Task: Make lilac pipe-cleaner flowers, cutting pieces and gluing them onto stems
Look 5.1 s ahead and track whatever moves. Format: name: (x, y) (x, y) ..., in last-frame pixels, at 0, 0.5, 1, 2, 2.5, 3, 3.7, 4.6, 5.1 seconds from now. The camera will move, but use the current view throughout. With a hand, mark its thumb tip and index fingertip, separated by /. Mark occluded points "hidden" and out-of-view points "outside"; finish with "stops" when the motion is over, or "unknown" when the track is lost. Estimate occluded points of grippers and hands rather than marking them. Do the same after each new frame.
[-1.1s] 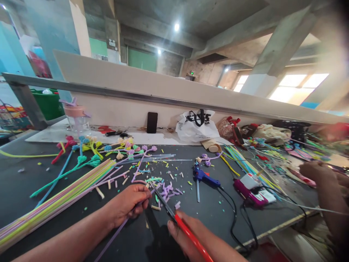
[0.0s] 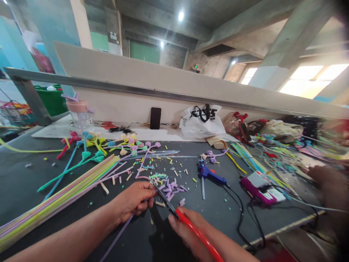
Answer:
lilac pipe cleaner: (127, 223) (127, 222) (128, 223) (130, 221) (129, 222) (132, 220) (133, 218) (133, 217) (134, 214)

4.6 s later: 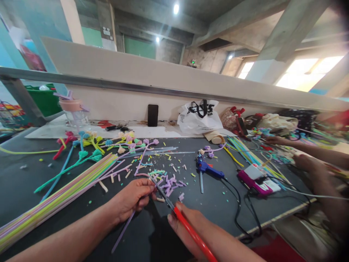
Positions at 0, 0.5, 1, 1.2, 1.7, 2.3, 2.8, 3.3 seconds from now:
lilac pipe cleaner: (133, 213) (134, 210) (136, 208) (135, 208) (137, 207) (135, 206) (139, 202) (141, 200)

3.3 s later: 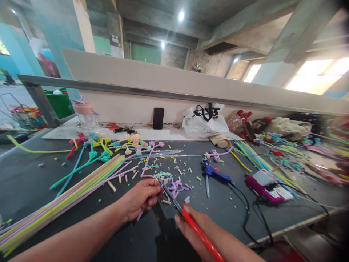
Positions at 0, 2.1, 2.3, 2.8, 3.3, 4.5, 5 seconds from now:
red and yellow scissors: (184, 213) (189, 200) (185, 210) (185, 207) (180, 211) (188, 205) (184, 206)
lilac pipe cleaner: (148, 201) (148, 193) (150, 194) (155, 188) (156, 187) (160, 184) (161, 183)
left hand: (163, 188)/(160, 191) (156, 179)/(155, 182) (159, 183)/(157, 186) (161, 183)/(158, 187) (160, 186)/(157, 188) stops
right hand: (177, 218)/(182, 223) (178, 203)/(185, 210) (180, 217)/(184, 220) (179, 212)/(183, 215) (175, 216)/(176, 214) (182, 210)/(184, 215) unknown

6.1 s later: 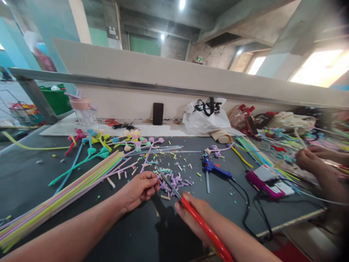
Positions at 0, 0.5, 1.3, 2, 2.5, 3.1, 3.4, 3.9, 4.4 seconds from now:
red and yellow scissors: (184, 202) (183, 202) (178, 203) (178, 204) (178, 204) (210, 186) (187, 159) (173, 150) (172, 152)
left hand: (159, 180)/(157, 184) (160, 179)/(157, 185) (160, 181)/(156, 184) (160, 180)/(157, 184) (160, 182)/(157, 184) (158, 174)/(153, 177) (159, 184)/(159, 189) (162, 194)/(166, 193) (160, 190)/(167, 188)
right hand: (177, 206)/(181, 212) (177, 205)/(181, 212) (174, 209)/(175, 211) (173, 208)/(174, 208) (173, 208)/(177, 214) (196, 180)/(199, 195) (177, 154)/(180, 156) (171, 149)/(174, 146) (176, 144)/(176, 140)

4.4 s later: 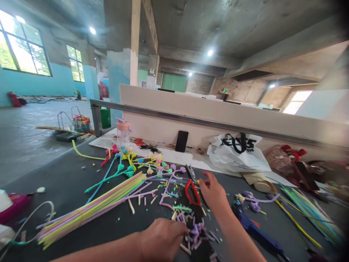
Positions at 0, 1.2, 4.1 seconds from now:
left hand: (181, 237)/(190, 237) (121, 183)/(121, 185) (137, 126)/(138, 127)
right hand: (201, 181)/(202, 175) (209, 195)/(204, 189) (202, 223)/(193, 208)

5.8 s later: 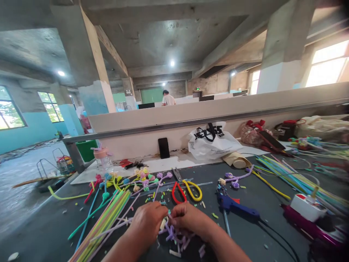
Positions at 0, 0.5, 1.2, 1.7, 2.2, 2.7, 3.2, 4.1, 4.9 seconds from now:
lilac pipe cleaner: (124, 223) (121, 230) (124, 229) (124, 228) (121, 234) (125, 235) (127, 235) (129, 235) (129, 237)
right hand: (170, 221)/(172, 224) (168, 209)/(172, 216) (169, 211)/(171, 216) (170, 210)/(171, 215) (165, 218)/(165, 220) (167, 208)/(167, 211) (167, 203)/(169, 212) (163, 208)/(162, 209) (164, 206)/(165, 208)

